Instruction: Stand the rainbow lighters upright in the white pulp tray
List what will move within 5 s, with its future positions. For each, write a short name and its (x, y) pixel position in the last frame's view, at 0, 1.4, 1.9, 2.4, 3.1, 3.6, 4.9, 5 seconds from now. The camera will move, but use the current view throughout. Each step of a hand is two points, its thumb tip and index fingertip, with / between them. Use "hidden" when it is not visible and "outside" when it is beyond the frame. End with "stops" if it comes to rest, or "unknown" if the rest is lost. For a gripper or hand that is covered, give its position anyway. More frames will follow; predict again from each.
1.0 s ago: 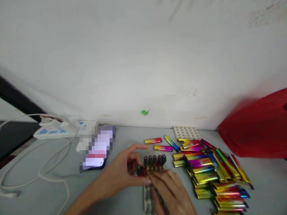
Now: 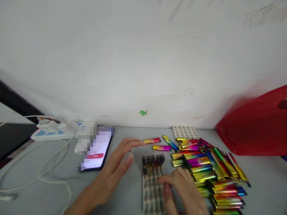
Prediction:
white pulp tray: (153, 191) (153, 191) (153, 191) (153, 191) (156, 191) (159, 187) stops
red and gold lighter: (152, 140) (127, 155) (154, 190) (178, 199) (182, 175) (180, 175) (176, 174) (171, 174)
left hand: (131, 154)/(145, 146) (126, 153)/(130, 143) unknown
right hand: (169, 183)/(160, 186) (169, 191)/(159, 194) (161, 214)/(155, 189) (177, 192)/(169, 203) (186, 158)/(181, 188) (179, 160)/(182, 187) (180, 162)/(166, 173) (175, 168)/(162, 169)

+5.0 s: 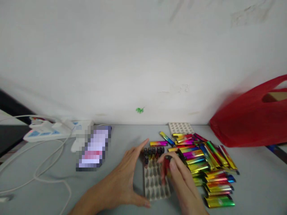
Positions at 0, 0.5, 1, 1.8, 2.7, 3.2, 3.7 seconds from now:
white pulp tray: (156, 180) (153, 184) (153, 185) (154, 181) (155, 178) stops
red and gold lighter: (168, 167) (155, 172) (152, 170) (152, 163) (150, 160) stops
left hand: (153, 211)/(147, 141) (152, 208)/(146, 143) (153, 210)/(148, 143) outside/(145, 141) unknown
right hand: (171, 160)/(159, 163) (154, 176)/(151, 167) (155, 175)/(153, 167) (160, 169)/(155, 160) (194, 154)/(185, 148) (195, 156)/(187, 153) (194, 153)/(185, 151)

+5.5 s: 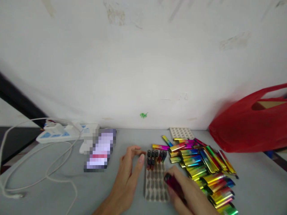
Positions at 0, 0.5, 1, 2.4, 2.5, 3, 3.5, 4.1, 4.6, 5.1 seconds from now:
magenta and gold lighter: (175, 186) (177, 166) (179, 171) (180, 169) (179, 169) (169, 172) (162, 170) (159, 166) stops
left hand: (141, 156)/(141, 152) (151, 179)/(146, 151) (150, 178)/(147, 152) stops
right hand: (165, 181)/(163, 179) (177, 155)/(174, 177) (180, 157)/(178, 182) (178, 158)/(182, 181) (179, 156)/(179, 178) (170, 172)/(163, 170) (163, 175)/(160, 165) (163, 172)/(163, 163) (173, 168)/(170, 162) (186, 151)/(196, 140)

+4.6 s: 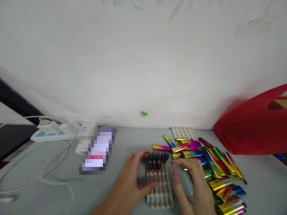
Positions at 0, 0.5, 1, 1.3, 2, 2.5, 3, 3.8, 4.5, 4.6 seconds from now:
blue and gold lighter: hidden hidden hidden hidden hidden hidden (183, 160) (188, 168) stops
right hand: (176, 172)/(172, 165) (189, 153)/(200, 141) (186, 155)/(195, 144) (186, 155)/(195, 145) (186, 155)/(195, 144) (187, 154)/(197, 143) (177, 161)/(180, 151) (186, 157)/(179, 149) (186, 154)/(180, 169) (188, 156)/(191, 181)

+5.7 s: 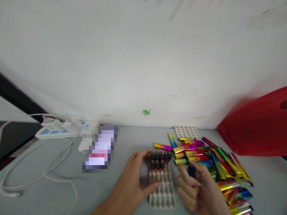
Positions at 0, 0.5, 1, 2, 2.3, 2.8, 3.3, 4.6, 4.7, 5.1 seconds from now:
blue and gold lighter: (191, 170) (188, 171) (175, 174) (168, 169) (169, 168) (166, 166) stops
red and gold lighter: (182, 148) (182, 148) (182, 148) (182, 148) (182, 148) (182, 148) (182, 152) (187, 157) (187, 159) (192, 172)
right hand: (191, 162)/(196, 186) (193, 160)/(182, 179) (180, 172)/(171, 168) (172, 175)/(170, 167) (174, 172)/(171, 163) (185, 161)/(181, 146) (178, 162)/(175, 152) (183, 162)/(180, 146) (184, 162)/(178, 147) (193, 158)/(193, 187)

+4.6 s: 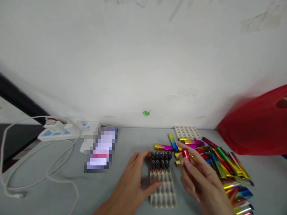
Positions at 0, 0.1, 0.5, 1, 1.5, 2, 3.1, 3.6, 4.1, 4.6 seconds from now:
red and gold lighter: (187, 157) (187, 158) (191, 171) (189, 171) (192, 171) (187, 172) (172, 165) stops
magenta and gold lighter: (164, 148) (164, 148) (164, 148) (164, 148) (164, 148) (164, 148) (164, 148) (163, 148) (164, 152) (166, 157)
right hand: (184, 162)/(180, 146) (184, 162)/(179, 147) (193, 158)/(193, 187) (188, 163)/(194, 187) (191, 163)/(196, 187) (186, 162)/(177, 163) (176, 171)/(177, 158) (178, 167)/(167, 154) (177, 165)/(167, 158) (179, 165)/(172, 168)

